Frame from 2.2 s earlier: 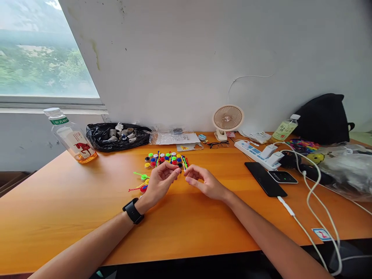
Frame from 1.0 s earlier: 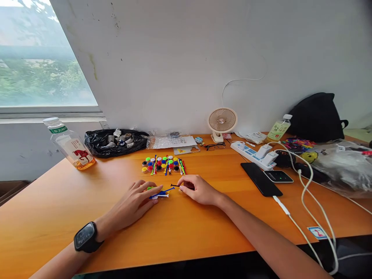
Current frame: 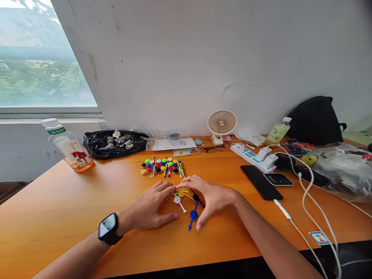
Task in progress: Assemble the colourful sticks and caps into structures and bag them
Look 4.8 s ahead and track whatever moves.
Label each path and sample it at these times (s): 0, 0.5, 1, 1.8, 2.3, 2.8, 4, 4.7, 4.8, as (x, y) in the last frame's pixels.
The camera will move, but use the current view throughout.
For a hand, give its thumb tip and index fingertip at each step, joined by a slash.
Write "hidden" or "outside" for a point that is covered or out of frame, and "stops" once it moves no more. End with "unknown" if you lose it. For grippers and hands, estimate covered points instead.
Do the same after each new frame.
red arrow spinner: (167, 200) (167, 200) (167, 200) (167, 200) (167, 200) (167, 200) (167, 200) (153, 181) (150, 169)
blue arrow spinner: (194, 215) (189, 199) (187, 196) stops
small clear plastic bag: hidden (151, 144) (151, 144) (156, 144) (172, 157) (175, 159) (152, 140) (153, 145) (153, 145)
left hand: (177, 214)/(182, 191) (173, 183)/(174, 174) (151, 143)/(143, 146) (150, 139)/(143, 137) (168, 135)/(173, 131) (168, 152)/(169, 145) (150, 132)/(149, 134) (152, 135)/(160, 135) (154, 137)/(161, 136)
right hand: (197, 230)/(177, 190) (189, 205)/(183, 188) (194, 190)/(187, 181) (172, 164)/(174, 146) (164, 157)/(157, 135) (173, 158)/(156, 143) (173, 181)/(173, 174) (157, 187)/(150, 185) (152, 177)/(147, 173)

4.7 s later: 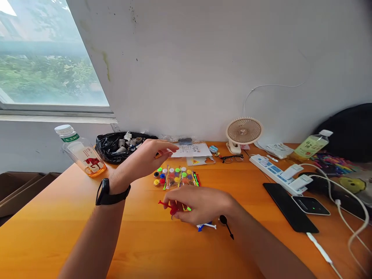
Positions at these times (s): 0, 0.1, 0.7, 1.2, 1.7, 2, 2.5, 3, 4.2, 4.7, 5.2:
red arrow spinner: (173, 208) (174, 204) (208, 155) (193, 171) (209, 222) (209, 222) (206, 211) (247, 222) (174, 219) (172, 222) (177, 234)
green arrow spinner: (193, 210) (193, 210) (193, 210) (193, 210) (193, 210) (193, 210) (193, 210) (193, 210) (193, 210) (189, 206) (195, 155)
small clear plastic bag: (176, 172) (177, 172) (181, 176) (181, 180) (181, 184) (171, 179) (170, 179) (178, 183) (172, 179) (171, 180) (175, 183)
left hand: (172, 153)/(180, 152) (174, 156)/(182, 154) (189, 163)/(194, 161) (184, 161)/(189, 161) (181, 167)/(186, 163) (174, 170)/(179, 161) (174, 170)/(178, 166) (186, 178)/(190, 169) (177, 167)/(180, 159) (175, 166)/(179, 158) (182, 167)/(187, 163)
right hand: (177, 217)/(169, 213) (176, 215)/(170, 209) (206, 157)/(211, 126) (197, 165)/(199, 160) (194, 182)/(191, 174) (207, 194)/(206, 194) (204, 199)/(204, 196) (225, 172)/(221, 153) (196, 217)/(196, 206) (189, 220)/(190, 211) (198, 160)/(208, 158)

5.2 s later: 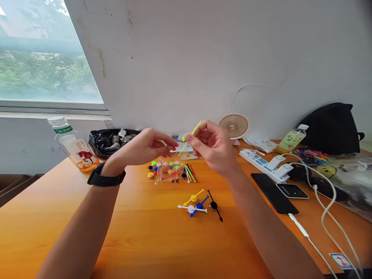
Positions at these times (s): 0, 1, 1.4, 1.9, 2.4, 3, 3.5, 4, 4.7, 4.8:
green arrow spinner: (185, 139) (178, 147) (174, 153) (173, 165) (160, 177) (166, 174) (171, 176) (169, 177) (167, 180) (167, 181)
yellow arrow spinner: (194, 198) (194, 198) (194, 198) (194, 198) (194, 198) (189, 185) (179, 154) (169, 176) (163, 184) (163, 186)
small clear plastic bag: (167, 166) (170, 163) (170, 163) (171, 162) (158, 168) (164, 169) (169, 170) (166, 170) (165, 172) (165, 174)
left hand: (174, 151)/(179, 149) (169, 149)/(181, 143) (170, 145)/(177, 139) (165, 144)/(173, 142) (161, 154)/(167, 157) (163, 153)/(175, 149) (167, 153)/(178, 149) (165, 154)/(175, 156) (165, 152)/(175, 152) (165, 154)/(177, 155)
right hand: (186, 136)/(196, 139) (174, 148)/(178, 154) (173, 146)/(179, 157) (176, 157)/(178, 161) (199, 186)/(196, 186) (196, 182)/(198, 182) (189, 152)/(187, 158) (170, 164)/(165, 163) (187, 216)/(189, 207) (179, 219)/(185, 207)

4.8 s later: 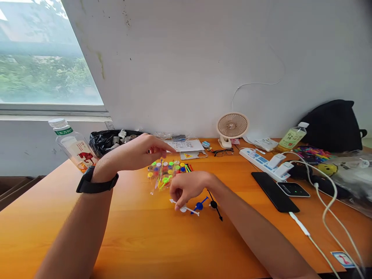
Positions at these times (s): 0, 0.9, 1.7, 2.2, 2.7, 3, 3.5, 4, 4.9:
white arrow spinner: (184, 208) hidden (170, 179) hidden hidden hidden hidden hidden hidden
blue arrow spinner: (199, 206) (199, 206) (199, 206) (171, 181) (165, 167) (169, 167) (176, 168) (182, 170) (181, 174)
black arrow spinner: (213, 205) (213, 205) (213, 205) (213, 205) (213, 205) (213, 205) (213, 203) (202, 159) (177, 184)
small clear plastic bag: (163, 174) (161, 171) (162, 180) (163, 174) (166, 169) (163, 167) (162, 164) (180, 176) (178, 179)
left hand: (163, 154)/(176, 154) (166, 154)/(174, 157) (163, 160)/(177, 161) (163, 161)/(175, 166) (161, 156)/(179, 154) (160, 154)/(176, 154) (153, 150)/(171, 145) (174, 164)/(191, 165) (174, 168)/(176, 149)
right hand: (178, 218)/(184, 206) (175, 162)/(178, 169) (200, 211)/(195, 205) (180, 183)/(179, 175) (169, 165)/(173, 174) (170, 161)/(169, 164) (216, 209)/(212, 200) (194, 161)/(206, 159) (194, 186)/(190, 188)

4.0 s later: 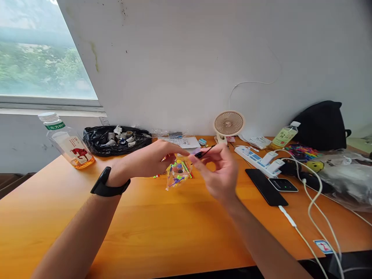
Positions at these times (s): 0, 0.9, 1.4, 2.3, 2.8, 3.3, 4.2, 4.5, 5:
green arrow spinner: hidden hidden (187, 192) (193, 207) (194, 208) (191, 211) (188, 209) (190, 207) (184, 206)
white arrow spinner: hidden hidden hidden (200, 204) (200, 205) (197, 209) (194, 206) (196, 204) (191, 204)
blue arrow spinner: (179, 166) (178, 171) (183, 183) (191, 202) (191, 203) (189, 205) (186, 203) (187, 203) (183, 200)
black arrow spinner: (199, 155) (174, 179) (180, 190) (185, 198) (185, 199) (182, 202) (180, 202) (181, 201) (178, 198)
small clear plastic bag: (177, 172) (175, 175) (185, 188) (191, 203) (191, 203) (189, 206) (186, 204) (188, 202) (183, 201)
left hand: (171, 160)/(188, 162) (171, 165)/(173, 146) (193, 203)/(192, 185) (183, 182)/(185, 188) (181, 179)/(182, 185) (181, 182)/(180, 180) (179, 182)/(175, 174) (179, 182)/(180, 178) (178, 181)/(177, 171)
right hand: (192, 157)/(202, 156) (191, 182)/(187, 184) (212, 172)/(208, 158) (197, 175)/(189, 182) (194, 176)/(189, 185) (193, 181)/(190, 176) (191, 183)/(189, 172) (195, 180)/(190, 175) (192, 182)/(190, 173)

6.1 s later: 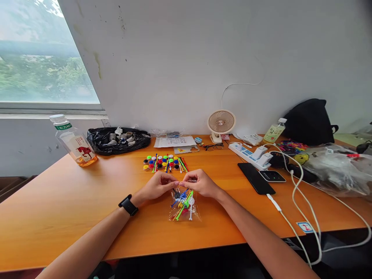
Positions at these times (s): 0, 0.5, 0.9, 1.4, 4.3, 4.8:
blue arrow spinner: (183, 196) (183, 196) (182, 194) (108, 176) hidden hidden
black arrow spinner: (177, 195) (176, 196) (177, 194) (101, 182) hidden hidden
small clear plastic bag: (184, 203) (184, 203) (183, 200) (107, 178) (87, 185) (87, 185)
left hand: (181, 184)/(181, 186) (180, 184)/(176, 189) (179, 183)/(174, 186) (105, 170)/(98, 175) unknown
right hand: (179, 184)/(184, 188) (182, 184)/(186, 183) (184, 179)/(192, 185) (184, 176)/(182, 165) (188, 160)/(186, 162) (179, 172)/(174, 166)

